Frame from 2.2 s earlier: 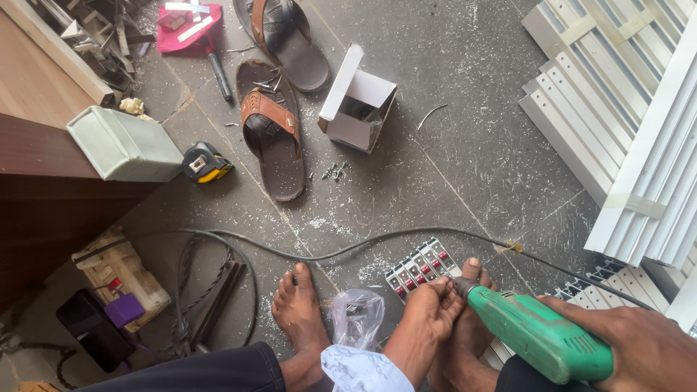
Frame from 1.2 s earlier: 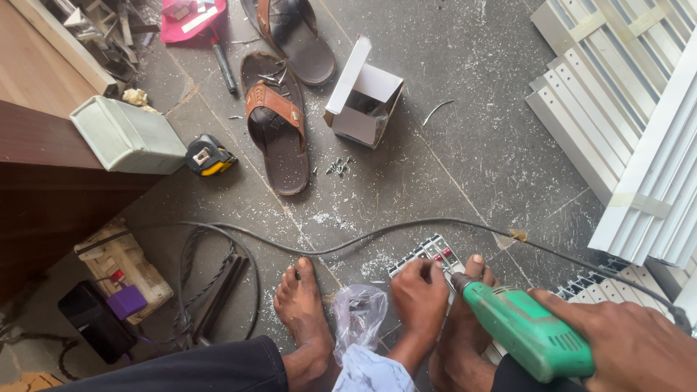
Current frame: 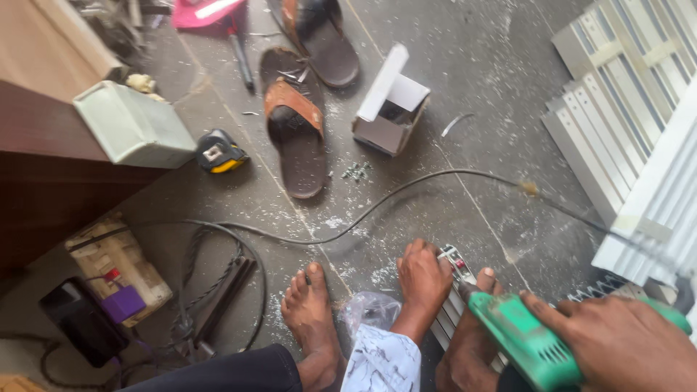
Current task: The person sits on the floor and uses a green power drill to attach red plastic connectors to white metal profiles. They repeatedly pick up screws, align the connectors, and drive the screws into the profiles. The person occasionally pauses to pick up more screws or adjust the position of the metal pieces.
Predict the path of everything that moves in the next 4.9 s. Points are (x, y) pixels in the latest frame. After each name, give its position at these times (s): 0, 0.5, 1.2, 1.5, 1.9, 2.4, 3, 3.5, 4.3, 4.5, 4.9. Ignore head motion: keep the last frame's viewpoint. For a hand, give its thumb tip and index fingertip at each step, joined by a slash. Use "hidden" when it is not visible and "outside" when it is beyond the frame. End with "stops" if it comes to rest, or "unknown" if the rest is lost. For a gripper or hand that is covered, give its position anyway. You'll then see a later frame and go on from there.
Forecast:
green power drill: (525, 340) (557, 331) (572, 349) (571, 351) (553, 348) (545, 345) (523, 354) (513, 345) (562, 336) (559, 334) (564, 346)
small metal screw: hidden (350, 166) (452, 289) (457, 294) (457, 286) (455, 286) (452, 288) hidden hidden hidden hidden
small metal screw: hidden hidden hidden hidden hidden hidden hidden hidden (359, 154) (387, 200) (442, 291)
left hand: (446, 261)/(441, 256) (361, 168)/(350, 170) (440, 273)/(443, 281) (446, 279)/(450, 287) (445, 287)/(451, 281) (444, 287)/(451, 282) (437, 264)/(432, 257) (435, 262)/(430, 258) (356, 167)/(356, 162) (384, 201)/(382, 199) (426, 284)/(429, 285)
right hand: (588, 370)/(532, 298) (589, 370)/(571, 297) outside/(574, 314) outside/(566, 316) (595, 389)/(547, 308) (585, 386)/(544, 305) (593, 386)/(527, 312) (579, 360)/(520, 302) (598, 382)/(563, 302) (595, 379)/(562, 305) (603, 387)/(557, 315)

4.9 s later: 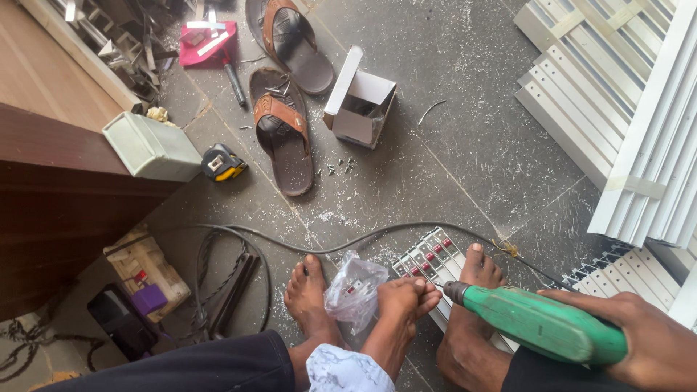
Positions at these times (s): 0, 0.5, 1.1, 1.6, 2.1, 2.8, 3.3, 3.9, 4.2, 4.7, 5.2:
green power drill: (539, 322) (512, 313) (509, 314) (528, 326) (518, 322) (502, 325) (490, 334) (477, 327) (493, 326) (536, 317) (539, 319)
left hand: (418, 279)/(422, 281) (421, 282)/(423, 293) (423, 282)/(426, 292) (426, 278)/(433, 291) (435, 288)/(439, 284) (412, 266)/(412, 265) (414, 262)/(412, 257) (413, 260)/(409, 257) (400, 233)/(397, 231) (344, 170)/(341, 167) (422, 280)/(426, 280)
right hand: (577, 358)/(533, 293) (546, 342)/(519, 284) (541, 345)/(509, 284) (569, 356)/(522, 292) (557, 355)/(518, 285) (567, 354)/(509, 287) (555, 356)/(496, 298) (548, 355)/(481, 285) (549, 341)/(499, 290) (573, 365)/(538, 281) (586, 354)/(530, 288)

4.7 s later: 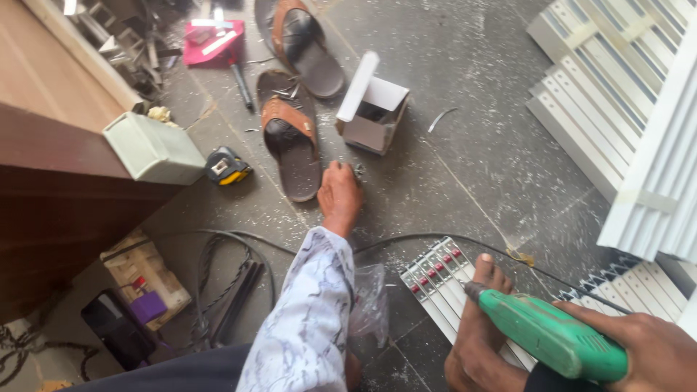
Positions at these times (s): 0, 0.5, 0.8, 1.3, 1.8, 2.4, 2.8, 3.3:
green power drill: (549, 333) (556, 337) (555, 347) (558, 351) (528, 351) (518, 347) (508, 345) (500, 351)
small metal screw: hidden (442, 295) (440, 310) (444, 314) (439, 304) (436, 299) (429, 302) (429, 298)
left hand: (352, 176)/(349, 173) (430, 291)/(434, 291) (427, 297)/(434, 302) (434, 304)/(440, 306) (431, 303)/(442, 300) (432, 298)/(440, 296) (422, 298)/(424, 298) (418, 274)/(414, 269)
right hand: (588, 384)/(551, 297) (605, 374)/(547, 305) (605, 388)/(547, 318) (606, 391)/(545, 318) (582, 378)/(518, 306) (574, 373)/(511, 303) (573, 366)/(511, 302) (572, 374)/(507, 316)

